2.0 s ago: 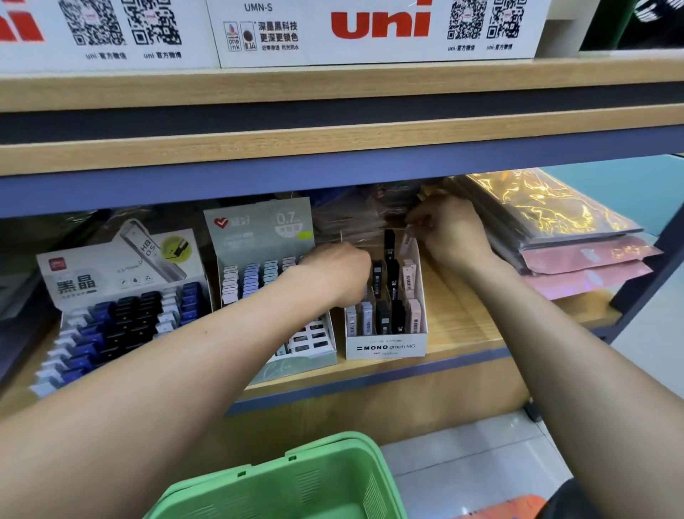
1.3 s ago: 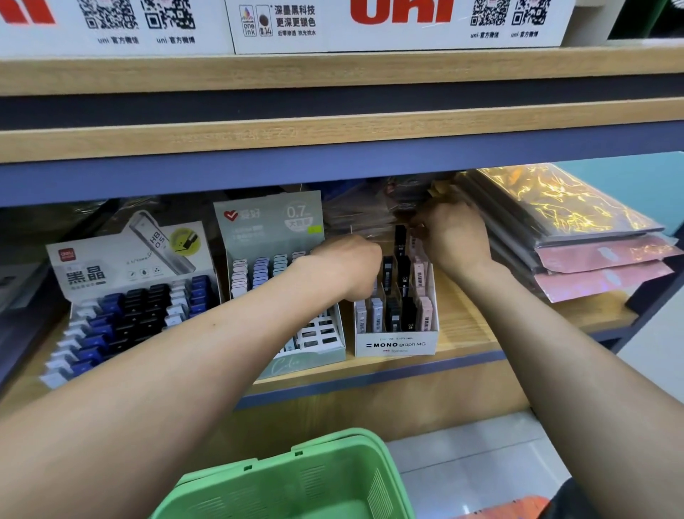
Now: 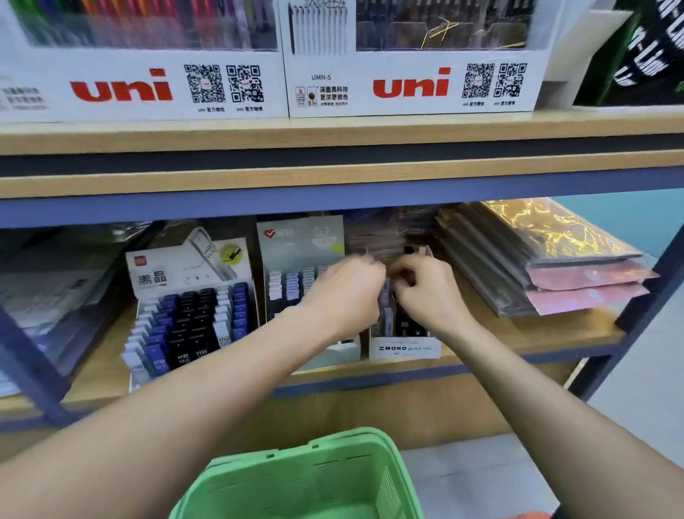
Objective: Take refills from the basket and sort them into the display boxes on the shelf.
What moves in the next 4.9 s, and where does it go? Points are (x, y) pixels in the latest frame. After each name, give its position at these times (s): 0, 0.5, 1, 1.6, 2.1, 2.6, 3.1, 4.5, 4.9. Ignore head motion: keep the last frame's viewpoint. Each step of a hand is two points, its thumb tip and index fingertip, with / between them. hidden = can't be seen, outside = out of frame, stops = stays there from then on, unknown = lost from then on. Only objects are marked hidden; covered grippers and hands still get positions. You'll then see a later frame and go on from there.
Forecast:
left hand: (362, 294)/(371, 295) (248, 494)/(260, 482) outside outside outside outside outside outside outside
right hand: (397, 292)/(382, 291) (307, 482)/(291, 484) outside outside outside outside outside/(344, 516) outside outside

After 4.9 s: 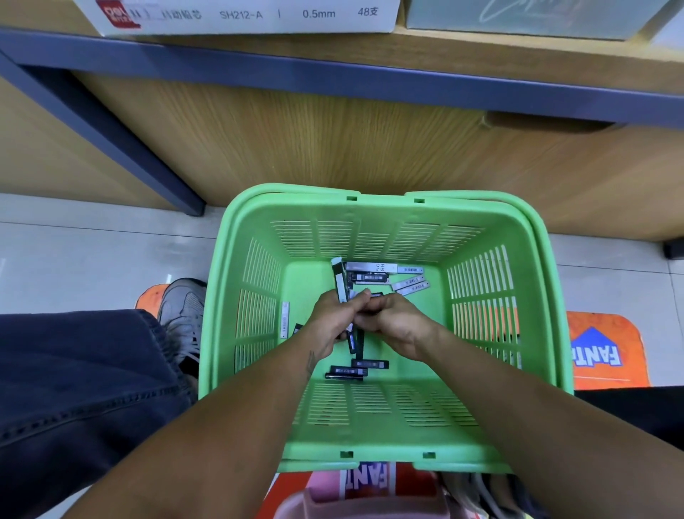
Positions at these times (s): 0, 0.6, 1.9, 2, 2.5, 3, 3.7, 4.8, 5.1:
bunch of refill cases: (347, 311) (346, 310) (338, 298) (337, 297) (339, 298) (360, 294) (355, 298) (371, 271) (425, 199)
pale grey refill case: (413, 288) (413, 288) (413, 288) (413, 288) (413, 288) (413, 288) (397, 284) (415, 288) (500, 236)
long refill case with pale blue cap: (341, 284) (340, 281) (339, 285) (338, 283) (341, 283) (365, 276) (357, 278) (386, 244) (471, 146)
left hand: (369, 289)/(353, 300) (367, 309)/(354, 304) (343, 303)/(334, 296) (345, 304)/(334, 298) (362, 305)/(345, 300) (386, 299)/(370, 295) (365, 314)/(357, 301) (394, 290)/(392, 277) (469, 221)/(462, 198)
right hand: (357, 327)/(347, 317) (364, 316)/(361, 312) (366, 321)/(366, 320) (360, 319)/(366, 318) (356, 323)/(360, 325) (381, 319)/(370, 316) (419, 301)/(414, 283) (420, 302)/(415, 293) (494, 245)/(492, 232)

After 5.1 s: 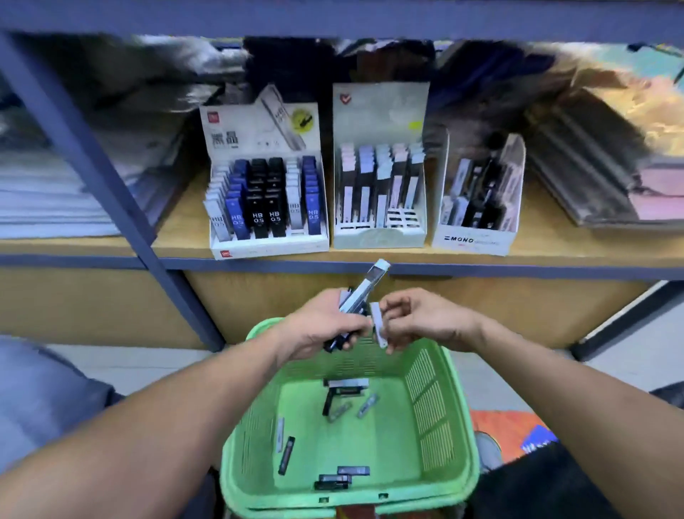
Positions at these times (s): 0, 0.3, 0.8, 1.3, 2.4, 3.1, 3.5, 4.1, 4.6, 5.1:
bunch of refill cases: (348, 312) (366, 213) (412, 160) (413, 150) (410, 152) (413, 174) (391, 139) (358, 129) (377, 133) (382, 133)
pale grey refill case: (378, 324) (405, 225) (449, 157) (478, 150) (454, 174) (455, 168) stops
long refill case with pale blue cap: (363, 289) (376, 180) (427, 139) (429, 122) (425, 121) (436, 143) (462, 133) (424, 171) stops
left hand: (371, 321)/(364, 311) (397, 216)/(394, 219) (435, 182)/(427, 170) (441, 170)/(427, 161) (438, 166)/(422, 167) (444, 183)/(433, 176) (421, 155)/(414, 152) (373, 156)/(363, 152) (384, 161)/(376, 157) (396, 158)/(390, 147)
right hand: (383, 331)/(377, 324) (409, 241)/(396, 234) (460, 155)/(454, 149) (488, 143)/(492, 132) (470, 164)/(459, 164) (448, 115)/(443, 112) (501, 101)/(507, 93) (431, 142)/(436, 131) stops

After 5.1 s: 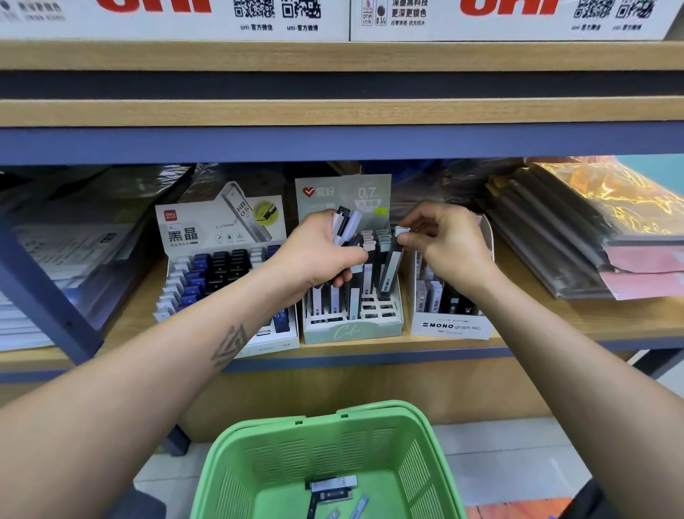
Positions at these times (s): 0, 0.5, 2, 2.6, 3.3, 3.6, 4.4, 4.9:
bunch of refill cases: (345, 229) (345, 228) (340, 253) (354, 235) (378, 231) (410, 243) (388, 231) (395, 234)
long refill case with pale blue cap: (392, 262) (390, 270) (388, 281) (388, 281) hidden hidden hidden hidden
black refill case: hidden hidden (383, 238) (411, 234) (456, 223) (455, 261) (460, 250) (451, 259)
left hand: (362, 254)/(355, 242) (360, 254)/(351, 241) (377, 230)/(380, 249) (397, 241)/(379, 236) (419, 243)/(404, 239) (438, 268)/(425, 253) (425, 251)/(405, 238) (431, 253)/(414, 244)
right hand: (399, 237)/(401, 229) (393, 246)/(392, 240) (397, 238)/(393, 221) (418, 234)/(411, 231) (481, 222)/(473, 218) (473, 241)/(467, 241) (468, 237)/(459, 231) (464, 247)/(461, 247)

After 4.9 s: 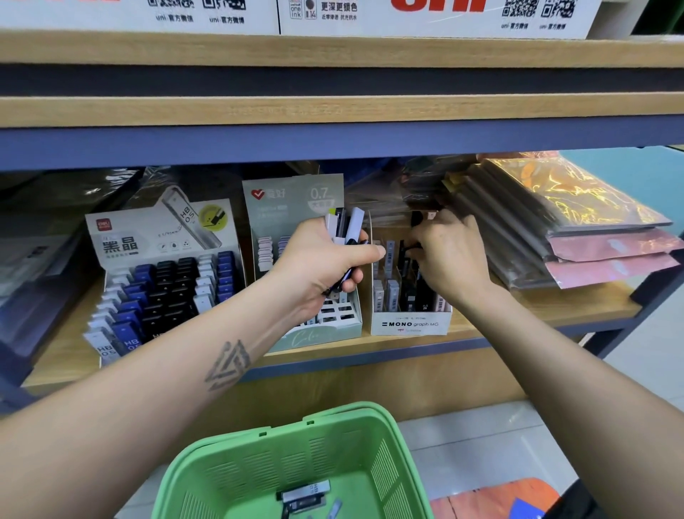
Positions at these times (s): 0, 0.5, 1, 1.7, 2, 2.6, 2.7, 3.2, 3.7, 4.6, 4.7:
bunch of refill cases: (344, 235) (341, 255) (334, 254) (366, 248) (360, 244) (360, 242) (360, 245) (337, 243) (339, 239) (340, 242) (342, 247)
black refill case: (407, 257) hidden hidden (421, 250) (421, 250) (421, 250) (421, 250) (421, 250) (421, 250) hidden hidden
black refill case: hidden (345, 276) (364, 257) (427, 219) (427, 219) (428, 222) (428, 222) (423, 222) (418, 223) hidden hidden
black refill case: hidden hidden hidden (373, 253) (369, 247) (369, 251) (371, 253) (358, 257) (414, 197) (406, 222) (405, 222)
left hand: (381, 253)/(364, 244) (375, 237)/(377, 254) (367, 245)/(366, 259) (383, 236)/(377, 232) (381, 235)/(388, 238) (381, 237)/(391, 244) (383, 240)/(395, 248) (368, 235)/(377, 243) (363, 231)/(357, 232) (364, 235)/(360, 237) (360, 239)/(361, 237)
right hand: (418, 244)/(415, 244) (366, 263)/(357, 244) (386, 248)/(381, 240) (442, 201)/(436, 189) (440, 200)/(433, 190) (430, 218)/(422, 209) (435, 216)/(424, 209) (378, 236)/(372, 231) (431, 189)/(425, 177) (422, 202)/(413, 210) (421, 195)/(414, 206)

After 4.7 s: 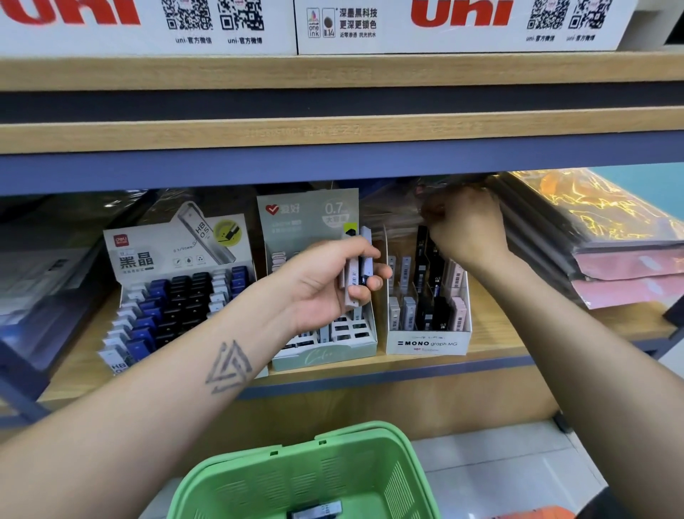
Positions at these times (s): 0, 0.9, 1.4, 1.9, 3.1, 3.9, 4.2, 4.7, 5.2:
bunch of refill cases: (358, 265) (329, 252) (338, 239) (342, 241) (356, 256) (350, 250) (349, 246) (349, 251) (351, 268)
light blue refill case: hidden (372, 247) (398, 239) (413, 264) hidden (408, 279) (408, 279) hidden hidden
white refill case: hidden hidden hidden hidden (375, 284) (411, 230) (398, 246) (408, 266) (397, 269)
left hand: (377, 258)/(377, 255) (368, 277)/(365, 267) (377, 255)/(371, 258) (377, 258)/(374, 257) (382, 284)/(389, 279) (370, 264)/(375, 259) (377, 264)/(377, 264) (370, 268)/(371, 266) (372, 275)/(381, 273)
right hand: (439, 210)/(431, 221) (382, 245)/(377, 233) (409, 239)/(405, 229) (420, 250)/(418, 241) (386, 265)/(380, 259) (404, 231)/(397, 229) (398, 247)/(400, 238) (414, 251)/(412, 241) (421, 272)/(407, 257)

